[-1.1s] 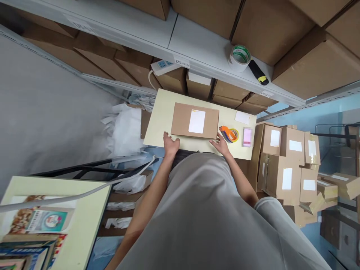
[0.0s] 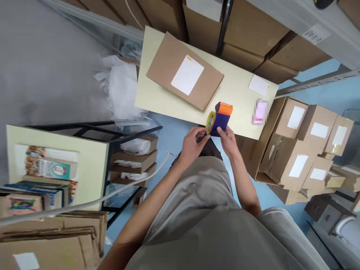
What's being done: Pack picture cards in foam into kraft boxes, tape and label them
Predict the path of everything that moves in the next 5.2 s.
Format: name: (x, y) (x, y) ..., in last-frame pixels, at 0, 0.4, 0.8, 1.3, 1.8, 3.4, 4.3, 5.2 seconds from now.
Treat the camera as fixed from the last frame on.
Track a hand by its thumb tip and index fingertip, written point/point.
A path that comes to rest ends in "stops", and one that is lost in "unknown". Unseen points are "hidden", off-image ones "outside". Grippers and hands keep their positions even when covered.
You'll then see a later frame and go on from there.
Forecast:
kraft box with white label: (185, 73) (185, 73) (185, 73) (185, 73) (185, 73) hidden (191, 69) (188, 89)
orange and blue tape dispenser: (220, 119) (210, 150) (204, 163) (209, 166) (228, 146) (221, 123) (238, 94) (198, 127)
left hand: (209, 135)/(207, 131) (204, 166)/(205, 162) (187, 176)/(184, 161) (200, 161)/(199, 160) (181, 137)/(179, 137) unknown
right hand: (219, 126)/(214, 121) (206, 161)/(203, 153) (201, 179)/(202, 166) (212, 175)/(217, 170) (225, 154)/(233, 153) (216, 129)/(221, 128) (237, 97)/(240, 103) (195, 136)/(199, 133)

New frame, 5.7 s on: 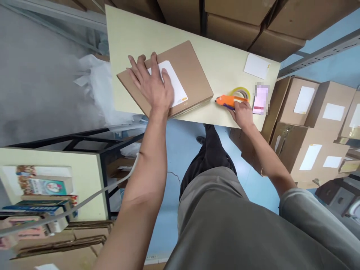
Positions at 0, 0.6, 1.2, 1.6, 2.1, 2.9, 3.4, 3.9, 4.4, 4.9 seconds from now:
kraft box with white label: (166, 81) (149, 71) (146, 72) (155, 76) (153, 76) (160, 76) (157, 81) (158, 76) (144, 68) (142, 63)
orange and blue tape dispenser: (232, 100) (191, 117) (221, 119) (225, 98) (221, 91) (228, 91) (228, 91) (228, 91) (227, 84) outside
left hand: (168, 68)/(155, 54) (196, 76)/(180, 60) (197, 85)/(182, 67) (203, 98)/(194, 74) (202, 97)/(192, 72) (188, 98)/(184, 76) (188, 101)/(184, 81) (187, 97)/(189, 77) (198, 80)/(203, 68) unknown
right hand: (228, 108)/(233, 108) (195, 122)/(191, 121) (217, 127)/(222, 123) (219, 105)/(225, 101) (212, 96)/(218, 96) (213, 104)/(214, 99) (191, 117)/(190, 101) (206, 113)/(205, 101) (223, 92)/(226, 90) unknown

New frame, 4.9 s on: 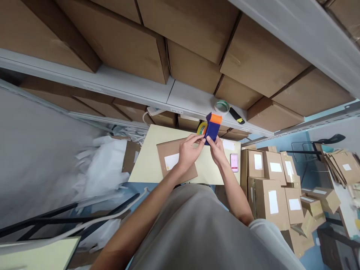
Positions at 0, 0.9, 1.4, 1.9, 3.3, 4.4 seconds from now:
kraft box with white label: (175, 160) (175, 160) (178, 161) (193, 155) (191, 161) (196, 155)
orange and blue tape dispenser: (210, 128) (197, 107) stops
left hand: (204, 139)/(205, 137) (182, 149)/(176, 142) (182, 137)/(178, 140) (176, 146)/(175, 150) (174, 157)/(173, 154) (176, 163)/(176, 158)
right hand: (207, 136)/(205, 135) (203, 138)/(203, 132) (199, 172)/(189, 176) (213, 161)/(210, 157) (212, 162)/(211, 164) (207, 168)/(208, 166)

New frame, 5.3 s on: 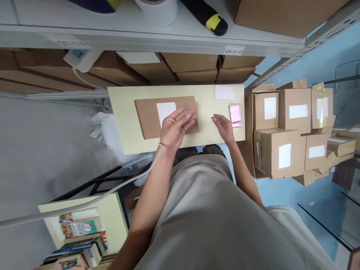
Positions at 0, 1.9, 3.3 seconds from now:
white adhesive label: (224, 92) (222, 95) (146, 128)
left hand: (190, 113)/(187, 107) (216, 96)/(213, 94) (130, 159)/(131, 158)
right hand: (212, 117)/(211, 115) (230, 94)/(230, 95) (159, 120)/(171, 117)

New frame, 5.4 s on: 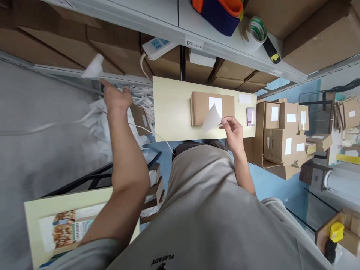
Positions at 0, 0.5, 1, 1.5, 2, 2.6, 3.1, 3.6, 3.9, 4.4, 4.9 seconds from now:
white adhesive label: (212, 119) (221, 110) (221, 112) (232, 114) (234, 117) (224, 126) (218, 109) (214, 108) stops
left hand: (135, 87)/(120, 82) (212, 112)/(210, 117) (220, 114)/(215, 112) (232, 119)/(223, 119) (229, 118)/(221, 119) (223, 123)/(215, 125) (212, 112)/(210, 114) (207, 109)/(206, 111) stops
right hand: (222, 118)/(221, 123) (219, 120)/(218, 123) (226, 120)/(223, 124) (237, 117)/(236, 121) (241, 122)/(242, 125) (232, 129)/(233, 131) (224, 110)/(226, 113) (218, 107)/(220, 111) stops

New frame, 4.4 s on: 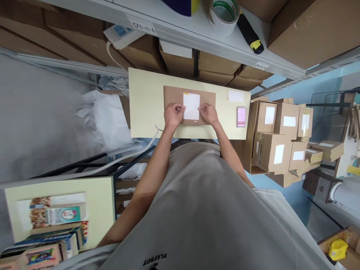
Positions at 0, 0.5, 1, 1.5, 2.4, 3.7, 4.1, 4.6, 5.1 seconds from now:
right hand: (198, 108)/(199, 111) (198, 108)/(199, 110) (198, 108)/(199, 111) (198, 108)/(199, 111) (192, 113)/(197, 103) (183, 118)/(183, 107) (184, 108)/(183, 96) (185, 127)/(186, 115) (184, 116)/(188, 106)

